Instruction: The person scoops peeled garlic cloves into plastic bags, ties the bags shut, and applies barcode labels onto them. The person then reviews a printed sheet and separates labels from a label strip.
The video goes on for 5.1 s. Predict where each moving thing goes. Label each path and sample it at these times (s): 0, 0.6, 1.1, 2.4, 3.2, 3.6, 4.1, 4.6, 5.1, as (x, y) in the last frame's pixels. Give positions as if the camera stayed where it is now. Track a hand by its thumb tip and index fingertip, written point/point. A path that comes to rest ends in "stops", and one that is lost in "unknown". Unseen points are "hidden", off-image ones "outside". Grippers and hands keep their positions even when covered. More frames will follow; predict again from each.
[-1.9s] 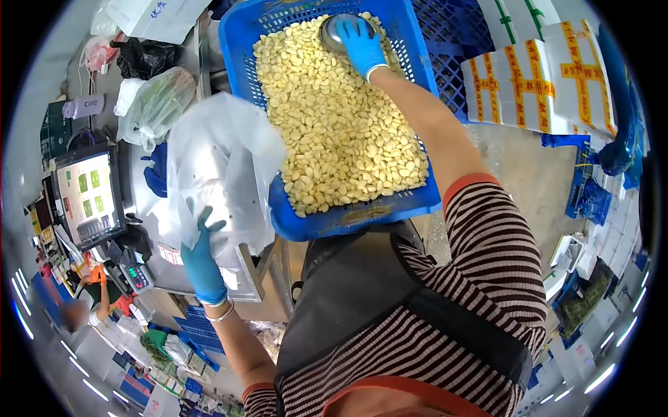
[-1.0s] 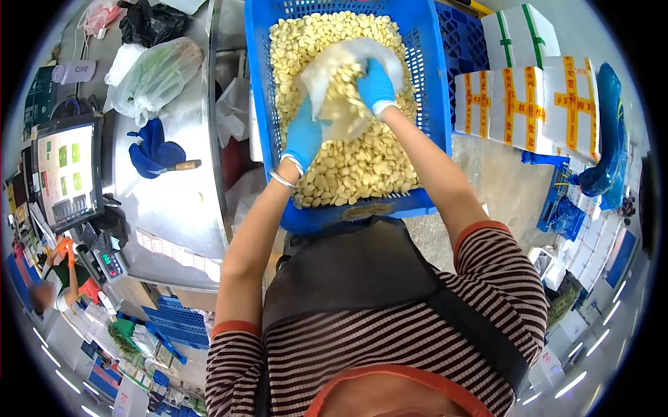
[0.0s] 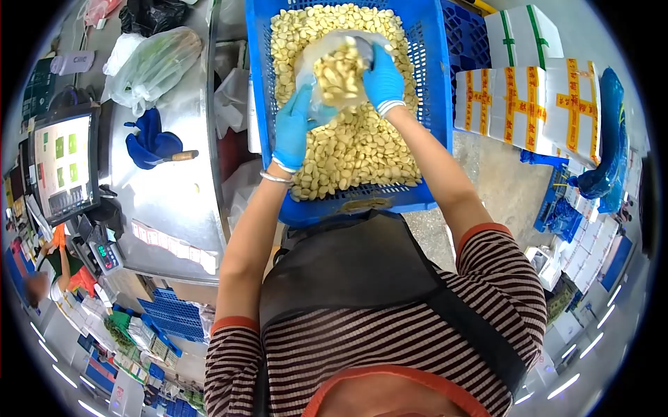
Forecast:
translucent plastic bag: (336, 71) (340, 71) (335, 72) (339, 72) (339, 74) (339, 74) (332, 73) (339, 72) (312, 120)
small steel bowl: (349, 65) (340, 144) (374, 120) (374, 120) (378, 113) (350, 138) (352, 50) (370, 124) (370, 124)
left hand: (306, 91)/(316, 85) (290, 83)/(298, 74) (289, 87)/(298, 78) (290, 87)/(302, 81) (291, 89)/(301, 82) (291, 91)/(301, 81) (293, 87)/(304, 83) (293, 88)/(303, 82) (214, 198)/(237, 174)
right hand: (371, 69)/(372, 47) (346, 147)/(344, 148) (332, 83)/(334, 83) outside (392, 104)/(388, 95) (363, 140)/(361, 142) (367, 61)/(365, 37) (392, 95)/(415, 74) (391, 70)/(349, 59)

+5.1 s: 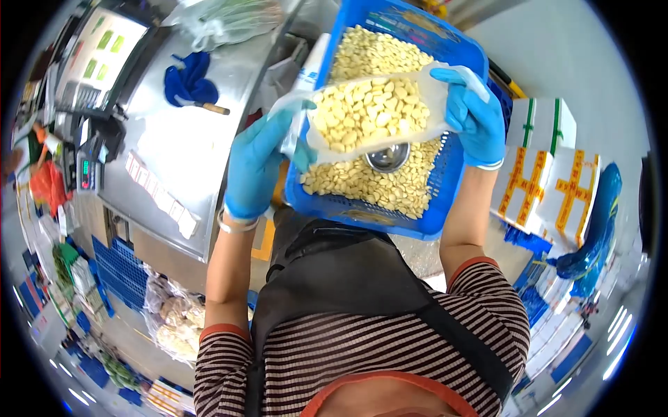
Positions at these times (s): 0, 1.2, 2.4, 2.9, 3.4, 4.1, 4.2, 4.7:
translucent plastic bag: (371, 113) (177, 267) (177, 265) (177, 265) (177, 265) (177, 265) (177, 265) (166, 274)
left hand: (284, 119)/(307, 114) (169, 298)/(172, 293) (171, 301)/(177, 300) (174, 303)/(175, 304) (170, 295)/(172, 299) (170, 300)/(176, 298) (171, 299)/(176, 298) (160, 294)/(151, 286)
right hand: (464, 87)/(436, 69) (156, 270)/(160, 264) (154, 244)/(148, 240) (348, 146)/(350, 151) (249, 150)/(248, 151) (174, 280)/(180, 276) (171, 276)/(171, 265) (157, 288)/(156, 286)

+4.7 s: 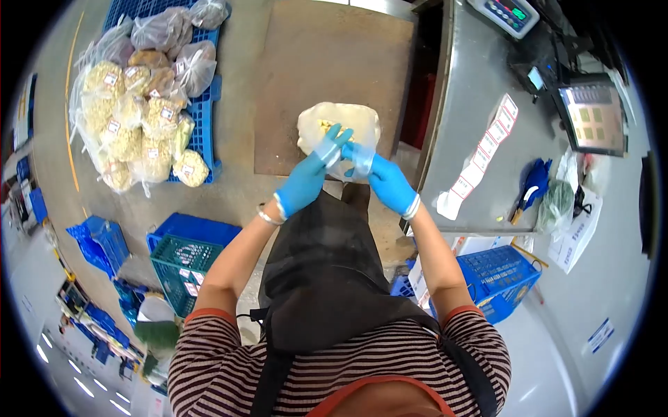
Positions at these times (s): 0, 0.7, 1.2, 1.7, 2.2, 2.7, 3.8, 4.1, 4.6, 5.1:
strip of barcode labels: (480, 156) (480, 156) (480, 156) (480, 156) (480, 156) (480, 156) (473, 177) (472, 166) stops
red-bordered barcode label: (481, 158) (481, 158) (481, 158) (481, 158) (481, 158) (481, 158) (479, 172) (511, 179) (335, 122) hidden
left hand: (334, 162)/(347, 136) (334, 174)/(326, 170) (331, 168)/(334, 170) (347, 141)/(354, 125) (352, 166)/(337, 161) (406, 204)/(405, 197) (466, 187)/(466, 175) (428, 180)/(414, 165) (346, 163)/(345, 170) (330, 162)/(335, 170)
right hand: (362, 166)/(350, 150) (364, 115)/(364, 110) (372, 118)/(374, 119) (358, 132)/(356, 127) (363, 111)/(364, 108) (432, 210)/(452, 193) (492, 178)/(488, 176) (514, 189)/(515, 183) (342, 140)/(331, 127) (302, 123)/(310, 94)

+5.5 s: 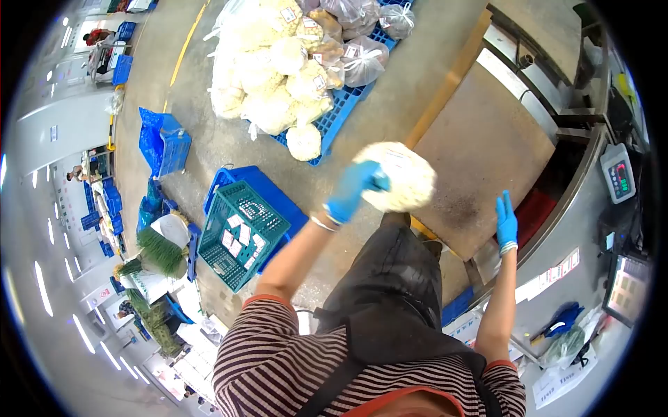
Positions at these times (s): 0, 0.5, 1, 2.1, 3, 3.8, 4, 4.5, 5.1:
translucent plastic bag: (397, 177) (287, 100) hidden hidden hidden hidden hidden hidden hidden
left hand: (376, 167)/(382, 176) (276, 63)/(276, 70) (488, 320)/(494, 314) (524, 310)/(529, 305) (523, 306)/(531, 304) (523, 304)/(539, 295) (523, 305)/(541, 295) (522, 303)/(538, 295) (506, 342)/(517, 342)
right hand: (498, 203)/(505, 190) (457, 242)/(464, 228) (448, 312)/(448, 300) (522, 342)/(516, 338) (522, 339)/(512, 339) (522, 339)/(511, 340) (522, 339)/(511, 340) (522, 339)/(512, 339) (468, 322)/(468, 317)

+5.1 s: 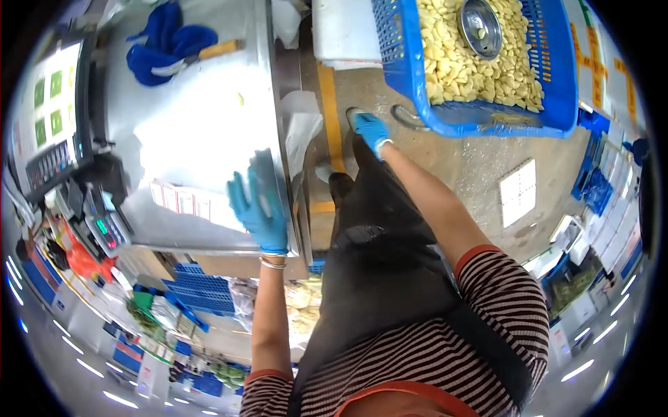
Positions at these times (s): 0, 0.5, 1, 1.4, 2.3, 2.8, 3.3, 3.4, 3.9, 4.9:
translucent plastic bag: hidden (284, 17) (298, 38) (349, 166) (340, 294) (383, 242) hidden hidden outside hidden
left hand: (269, 189)/(248, 170) (296, 131)/(268, 106) (293, 132)/(267, 106) (320, 203)/(330, 206) (306, 329)/(262, 307) (226, 285)/(225, 257) unknown
right hand: (353, 116)/(350, 115) (288, 17)/(293, 14) (307, 86)/(311, 86) (370, 231)/(370, 228) (419, 255)/(399, 239) (506, 240)/(486, 183) outside outside (456, 56)/(443, 51) unknown

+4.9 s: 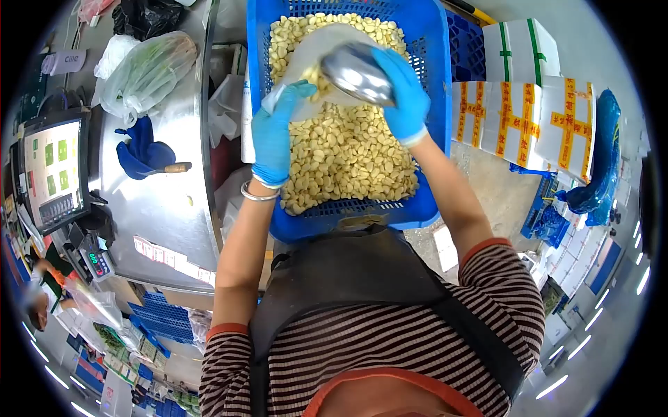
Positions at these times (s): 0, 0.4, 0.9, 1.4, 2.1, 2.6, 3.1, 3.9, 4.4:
translucent plastic bag: (318, 65) (351, 84) (342, 80) (339, 81) (325, 83) (342, 82) (327, 77) (335, 86) (317, 232)
small steel bowl: (358, 74) (356, 151) (354, 63) (337, 150) (347, 54) (315, 159) (349, 84) (359, 151) (359, 151)
left hand: (295, 95)/(307, 90) (281, 97)/(296, 84) (315, 91)/(322, 71) (283, 92)/(290, 73) (302, 78)/(308, 60) (285, 90)/(291, 68) (291, 86)/(298, 66) (276, 103)/(287, 82) (204, 369)/(223, 355)
right hand: (383, 80)/(377, 55) (372, 151)/(363, 148) (380, 70)/(378, 49) (351, 152)/(349, 149) (388, 71)/(377, 39) (328, 162)/(326, 161) (371, 88)/(365, 74) (396, 63)/(393, 61) (541, 82)/(531, 95)

